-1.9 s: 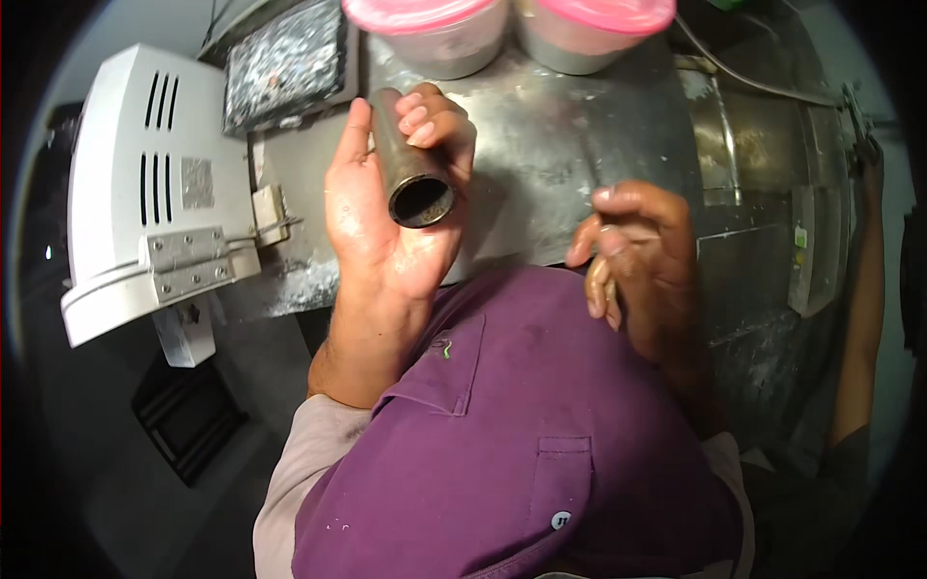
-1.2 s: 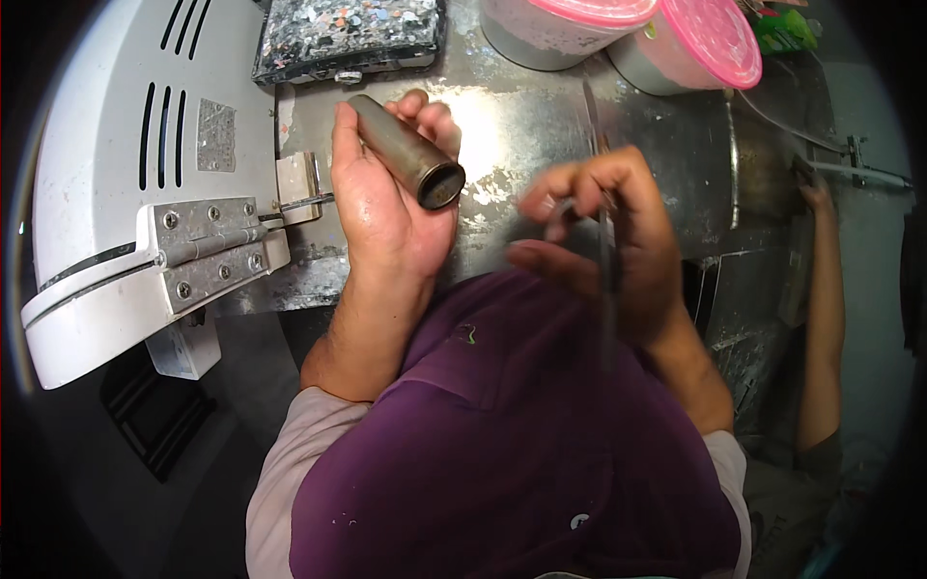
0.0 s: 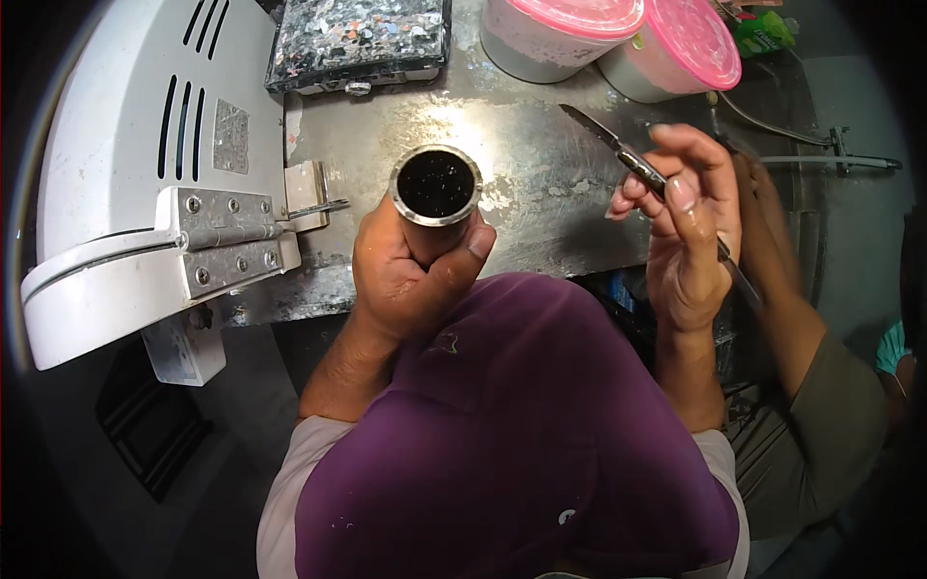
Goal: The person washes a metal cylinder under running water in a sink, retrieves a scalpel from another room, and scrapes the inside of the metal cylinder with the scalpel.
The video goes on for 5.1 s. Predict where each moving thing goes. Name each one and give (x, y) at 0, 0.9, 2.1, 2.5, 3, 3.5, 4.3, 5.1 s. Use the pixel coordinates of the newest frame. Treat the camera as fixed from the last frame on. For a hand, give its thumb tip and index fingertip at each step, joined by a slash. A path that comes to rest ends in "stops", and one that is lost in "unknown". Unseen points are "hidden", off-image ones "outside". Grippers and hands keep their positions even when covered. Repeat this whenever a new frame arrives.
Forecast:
metal cylinder: (435, 210) (391, 283) (409, 288) (428, 287) (414, 283) (438, 277) (437, 262) (442, 239)
wooden-handled plaster knife: (659, 185) (660, 250) (639, 426) (613, 448) (715, 329) (634, 410) (630, 390) (642, 393)
left hand: (479, 236)/(470, 193) (460, 212)/(431, 199) (460, 204)/(449, 199) (463, 201)/(452, 196) (525, 243)/(435, 164) (533, 220)/(439, 173) (514, 179)/(450, 168) (509, 148)/(460, 142)
right hand: (679, 179)/(653, 137) (664, 282)/(686, 222) (520, 428)/(581, 352) (478, 402)/(516, 346) (758, 431)/(785, 337) (626, 497)/(681, 409) (597, 366)/(606, 333) (589, 361)/(613, 323)

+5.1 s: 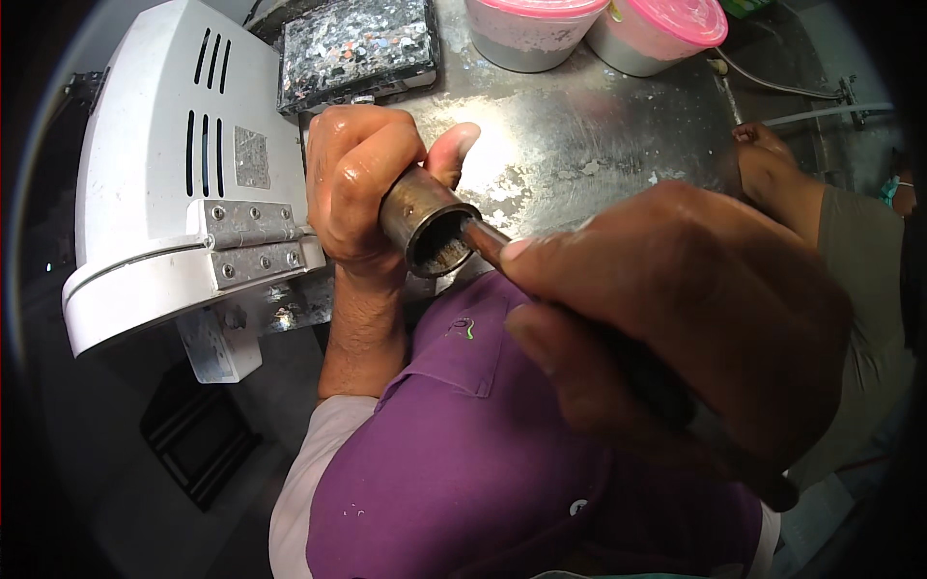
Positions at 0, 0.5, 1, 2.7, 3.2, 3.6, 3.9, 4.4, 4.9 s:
metal cylinder: (423, 217) (439, 230) (352, 244) hidden hidden hidden hidden hidden hidden
wooden-handled plaster knife: (594, 333) (616, 312) (675, 223) hidden hidden hidden hidden hidden hidden
left hand: (479, 129)/(419, 129) (481, 126)/(429, 141) (410, 136)/(349, 167) (427, 514)/(429, 506) (499, 465)/(511, 455) (468, 493)/(478, 486) (464, 534)/(471, 530) (483, 542)/(487, 539) outside
right hand: (538, 304)/(537, 254) (536, 278)/(528, 255) (719, 218)/(709, 176) (455, 324)/(462, 319) (358, 441)/(355, 434) (394, 516)/(390, 509) (419, 557)/(416, 547) (426, 574)/(426, 567) outside

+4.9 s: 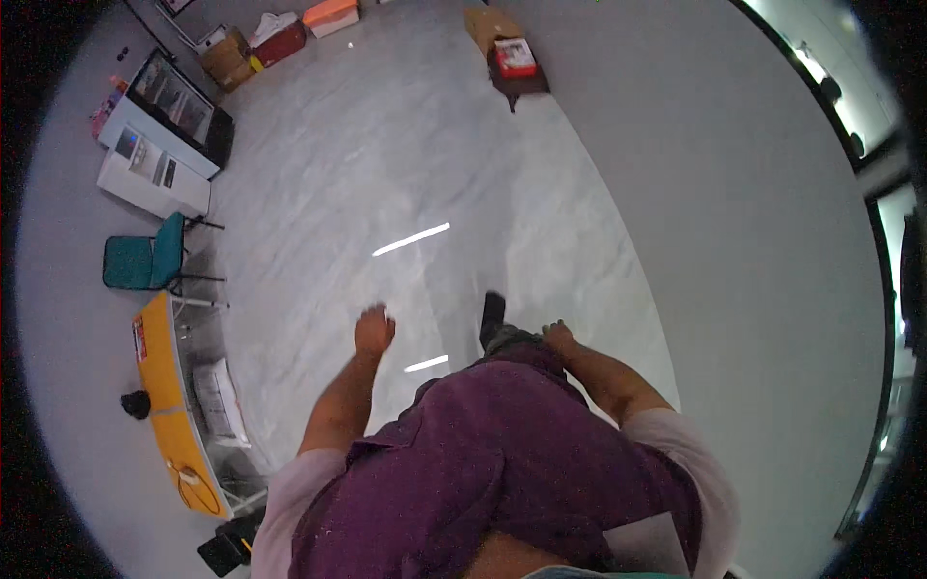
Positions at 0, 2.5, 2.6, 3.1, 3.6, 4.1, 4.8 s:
left hand: (392, 324)/(383, 313) outside outside outside outside outside outside
right hand: (543, 344)/(542, 326) outside outside outside outside outside outside

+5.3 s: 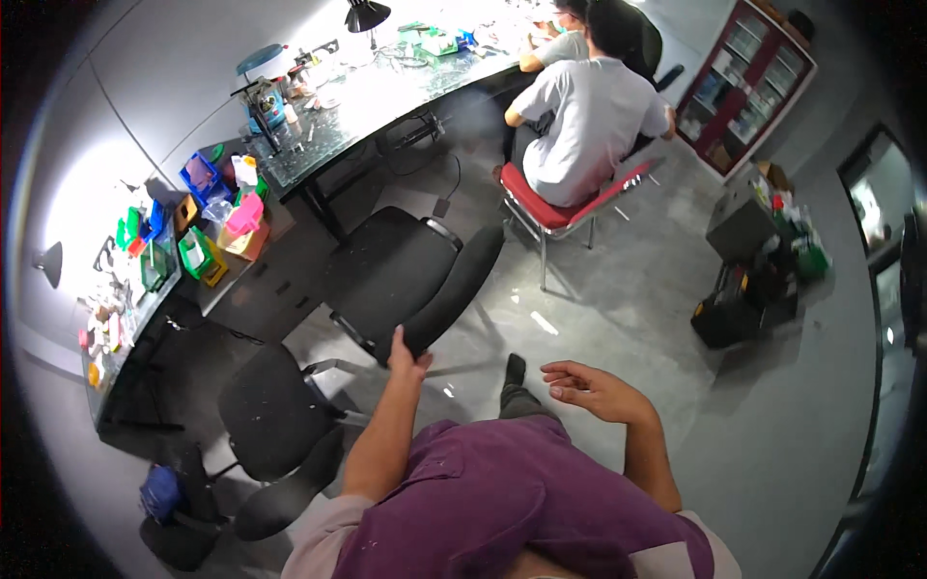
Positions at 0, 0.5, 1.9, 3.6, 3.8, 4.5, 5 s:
thin metal scalpel: (310, 133) (310, 133) (310, 133) (357, 189) (378, 313) outside outside
black padded chair: (413, 282) (395, 295) (383, 311) (358, 285) (358, 285) (358, 285) hidden
left hand: (395, 323)/(408, 336) (339, 378)/(346, 386) (444, 384)/(468, 406) (522, 387)/(527, 392) (523, 438)/(523, 438) (597, 479)/(602, 480) outside
right hand: (551, 386)/(541, 366) (501, 207)/(495, 210) (402, 92)/(402, 93) (353, 182)/(353, 188) (381, 300)/(382, 305) outside outside

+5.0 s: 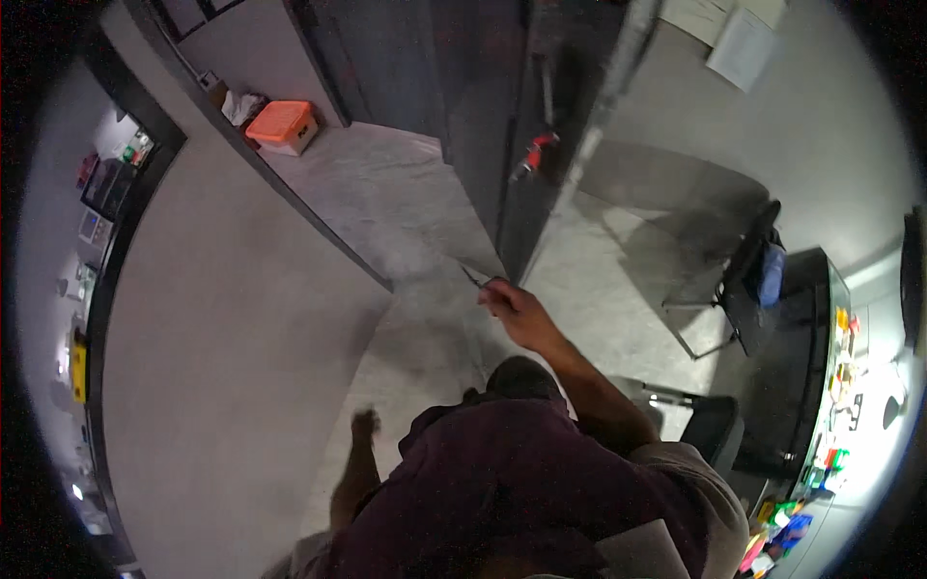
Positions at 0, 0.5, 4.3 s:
thin metal scalpel: (479, 284) hidden (131, 472)
dark grey door: (521, 130) (607, 110) hidden
left hand: (371, 403)/(375, 406) (403, 204)/(408, 210) (129, 552)/(133, 555)
right hand: (491, 296)/(487, 298) (605, 273)/(609, 272) (131, 472)/(132, 469)

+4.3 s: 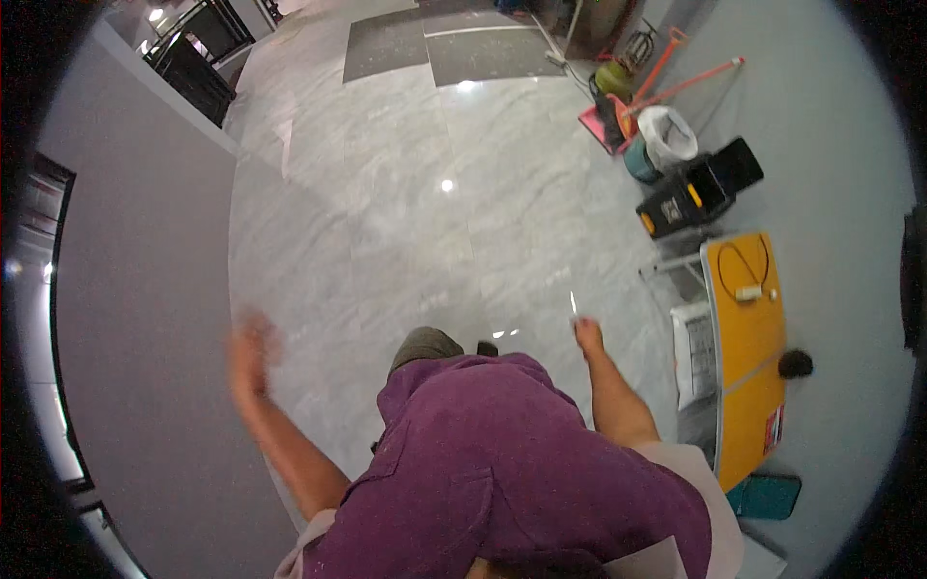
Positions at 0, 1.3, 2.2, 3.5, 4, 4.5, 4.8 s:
thin metal scalpel: (575, 310) outside outside outside outside outside outside
left hand: (248, 345)/(246, 331) (350, 77)/(349, 83) outside outside outside outside outside
right hand: (572, 320)/(573, 325) outside outside outside outside outside outside

